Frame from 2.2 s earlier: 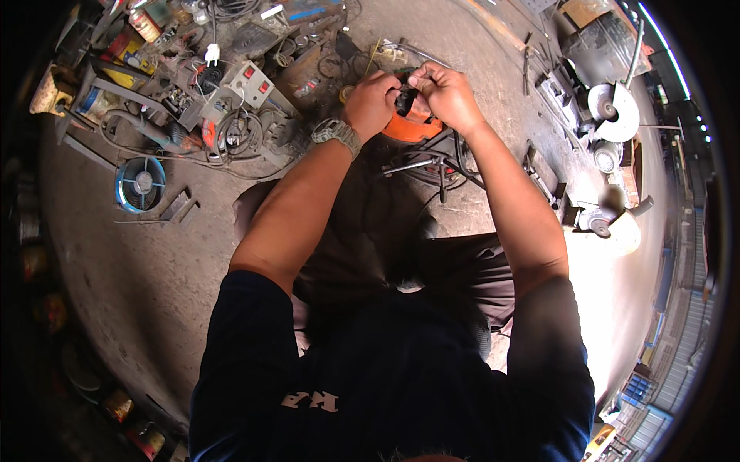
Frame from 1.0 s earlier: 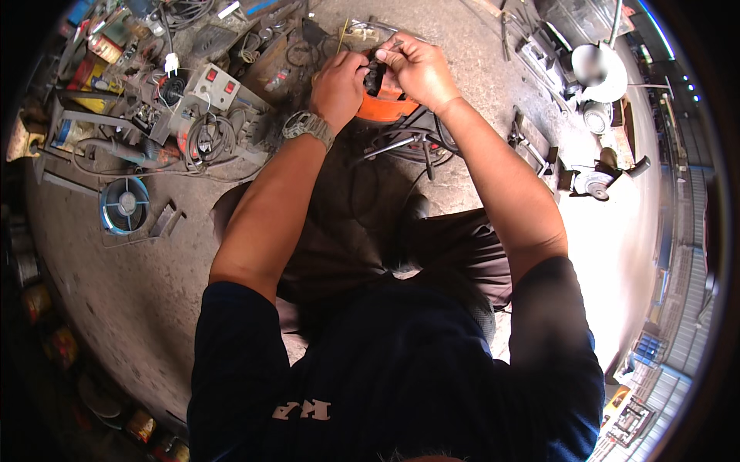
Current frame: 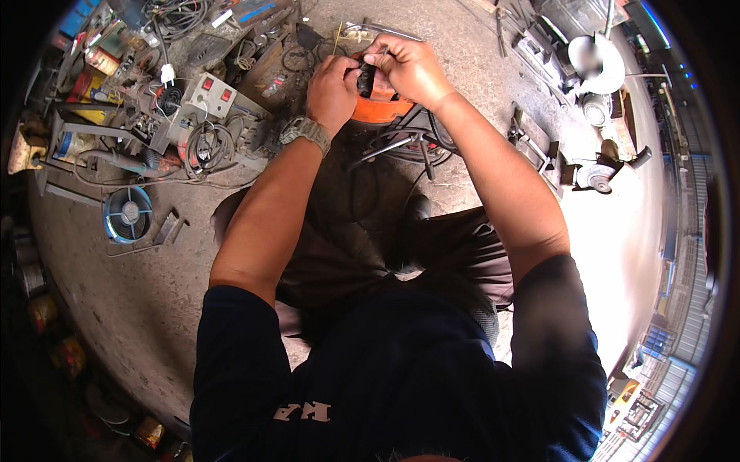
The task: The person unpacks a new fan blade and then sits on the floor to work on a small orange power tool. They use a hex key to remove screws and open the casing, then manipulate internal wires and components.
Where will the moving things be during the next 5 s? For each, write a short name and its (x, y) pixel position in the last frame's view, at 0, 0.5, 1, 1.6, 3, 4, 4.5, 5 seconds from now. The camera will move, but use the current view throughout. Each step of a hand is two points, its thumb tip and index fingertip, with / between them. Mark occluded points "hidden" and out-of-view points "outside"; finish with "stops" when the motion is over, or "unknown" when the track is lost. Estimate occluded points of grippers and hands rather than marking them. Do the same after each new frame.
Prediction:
thin metal hex key: (382, 51) (372, 52) (376, 22) (494, 86) (507, 92) (479, 100) (464, 109) (463, 108)
left hand: (357, 71)/(354, 67) (356, 71)/(356, 66) (355, 70)/(355, 64) (347, 70)/(347, 66) (352, 72)/(349, 57) (297, 124)/(288, 103) (313, 118)/(303, 102) (337, 58)/(321, 31)
right hand: (367, 55)/(369, 60) (361, 56)/(359, 55) (366, 27)/(362, 29) (507, 85)/(500, 82) (511, 91)/(501, 84) (478, 91)/(471, 90) (465, 100)/(459, 103) (464, 101)/(458, 98)

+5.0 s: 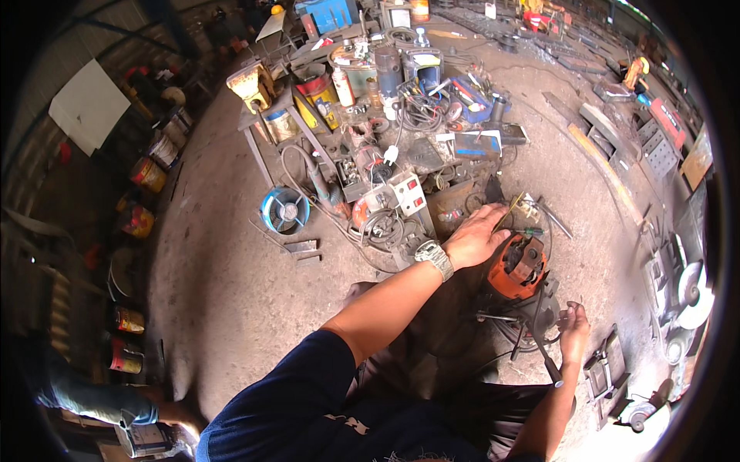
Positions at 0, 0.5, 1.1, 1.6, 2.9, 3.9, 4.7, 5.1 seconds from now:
thin metal hex key: (567, 314) (559, 317) (562, 318) (564, 304) (502, 319) (493, 327) stops
left hand: (506, 234)/(506, 207) (505, 235)/(514, 213) (499, 218)/(505, 200) (473, 296)/(486, 269) (443, 277)/(440, 272) (453, 252)/(425, 207) (461, 265)/(446, 271) (468, 259)/(460, 262)
right hand: (570, 309)/(568, 304) (563, 313)/(561, 307) (564, 316)/(563, 310) (561, 307)/(558, 301) (518, 310)/(513, 303) (492, 333)/(483, 325) (492, 332)/(489, 321) (493, 338)/(489, 332)

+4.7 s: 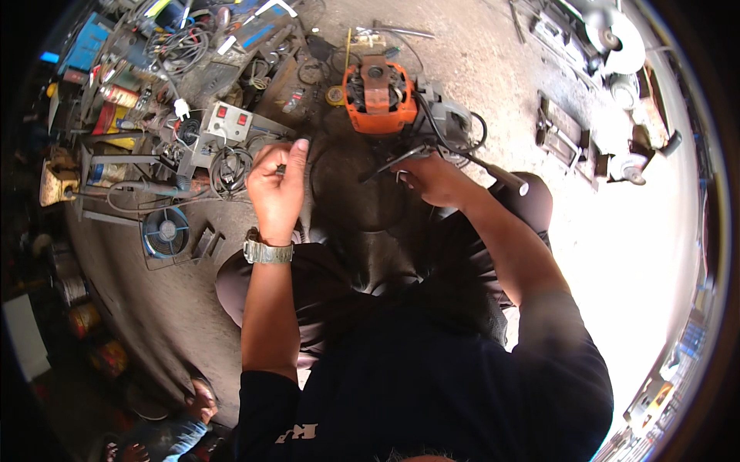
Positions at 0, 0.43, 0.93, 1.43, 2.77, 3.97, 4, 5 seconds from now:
left hand: (303, 148)/(294, 167) (302, 138)/(299, 146) (298, 143)/(290, 133) (310, 147)/(300, 135) (288, 166)/(283, 164) (298, 178)/(294, 175) (298, 179)/(294, 176) (309, 153)/(303, 150)
right hand: (405, 178)/(394, 170) (413, 181)/(406, 178) (428, 166)/(419, 167) (413, 166)/(422, 169) (467, 215)/(462, 208) (466, 196)/(467, 190) (466, 196)/(466, 191) (418, 213)/(423, 206)

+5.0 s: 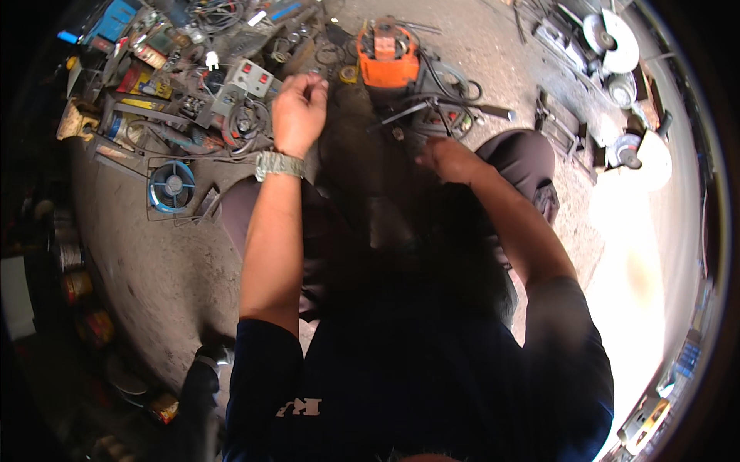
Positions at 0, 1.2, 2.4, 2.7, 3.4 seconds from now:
left hand: (323, 84)/(318, 83) (370, 49)/(363, 49) (345, 40)/(347, 40) (342, 45)/(331, 42) (347, 66)/(339, 62)
right hand: (418, 161)/(423, 157) (487, 70)/(491, 78) (480, 23)/(488, 25) (491, 28)/(497, 32) (475, 18)/(483, 22)

